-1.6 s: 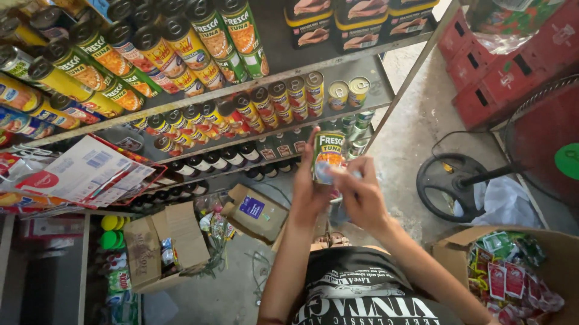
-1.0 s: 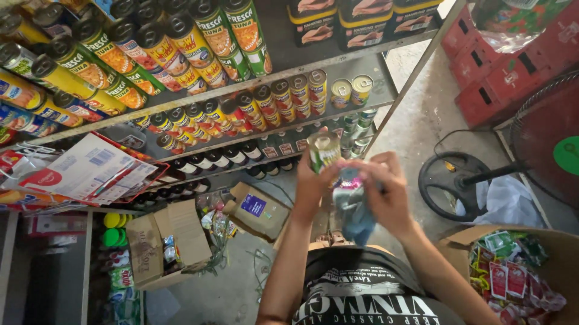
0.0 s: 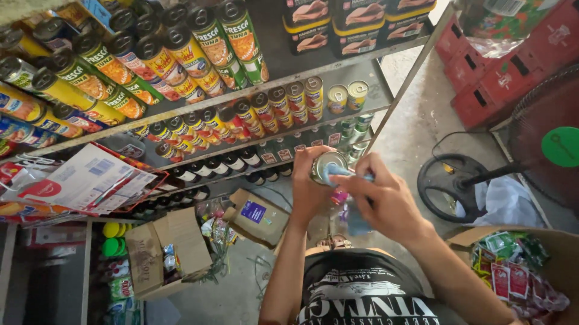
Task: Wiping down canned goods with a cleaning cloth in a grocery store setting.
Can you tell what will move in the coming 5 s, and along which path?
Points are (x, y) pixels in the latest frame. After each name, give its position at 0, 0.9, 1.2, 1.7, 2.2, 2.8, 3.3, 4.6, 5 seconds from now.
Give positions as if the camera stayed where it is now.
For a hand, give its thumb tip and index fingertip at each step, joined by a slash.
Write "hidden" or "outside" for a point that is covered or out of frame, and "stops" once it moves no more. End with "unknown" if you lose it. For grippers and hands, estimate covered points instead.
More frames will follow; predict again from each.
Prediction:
green Fresca tuna can: (329, 169) (333, 168) (337, 170) (333, 161) (330, 153) (334, 151) (326, 144) (328, 154) (325, 151)
blue cleaning cloth: (353, 199) (370, 188) (358, 199) (368, 201) (339, 172) (370, 189) (365, 196) (345, 173) (348, 189)
left hand: (344, 175)/(329, 150) (352, 176)/(338, 149) (348, 172)/(339, 153) (350, 167)/(340, 144) (339, 159)/(335, 137) (344, 160)/(343, 138) (343, 151)/(334, 128) (301, 137)/(326, 135) (298, 133)/(324, 134)
right hand: (354, 189)/(334, 178) (367, 181)/(350, 166) (362, 196)/(342, 182) (363, 179)/(344, 161) (347, 185)/(330, 160) (372, 184)/(331, 166) (375, 174)/(342, 156) (347, 185)/(335, 167) (357, 191)/(331, 166)

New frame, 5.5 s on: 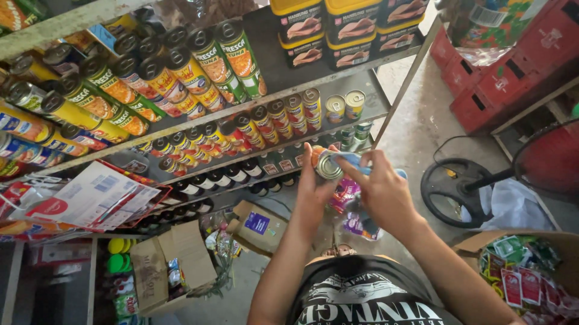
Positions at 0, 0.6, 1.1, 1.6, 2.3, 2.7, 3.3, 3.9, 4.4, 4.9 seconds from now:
green Fresca tuna can: (327, 162) (319, 159) (312, 153) (327, 161) (325, 163) (319, 160) (322, 171) (326, 170) (323, 164) (324, 159)
blue cleaning cloth: (359, 190) (346, 202) (365, 208) (353, 188) (353, 185) (349, 198) (351, 213) (350, 210) (337, 190) (334, 191)
left hand: (304, 145)/(323, 148) (293, 141)/(320, 143) (303, 142)/(310, 137) (337, 163)/(332, 142) (332, 170)/(330, 146) (329, 171)/(323, 144) (298, 145)/(333, 154) (305, 147)/(325, 148) (295, 148)/(314, 135) (300, 144)/(317, 127)
right hand: (363, 189)/(335, 160) (357, 204)/(328, 176) (371, 186)/(349, 163) (354, 183)/(334, 155) (355, 194)/(330, 166) (354, 195)/(327, 167) (337, 182)/(320, 165) (334, 162)/(326, 142) (326, 198)/(319, 157) (330, 177)/(333, 168)

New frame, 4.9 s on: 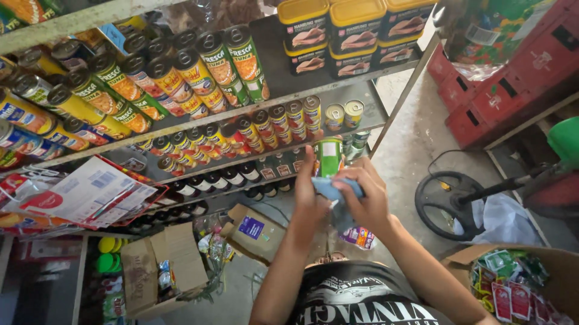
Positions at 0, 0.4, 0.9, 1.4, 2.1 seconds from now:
green Fresca tuna can: (328, 165) (327, 166) (339, 172) (331, 175) (324, 120)
blue cleaning cloth: (338, 197) (340, 180) (356, 160) (350, 181) (371, 190)
left hand: (305, 149)/(323, 133) (334, 175)/(320, 139) (316, 151)/(346, 146) (315, 150)/(340, 138) (321, 104)/(311, 72)
right hand: (335, 183)/(338, 175) (347, 169)/(347, 166) (361, 148)/(362, 147) (351, 150)/(353, 149) (353, 143)/(356, 125)

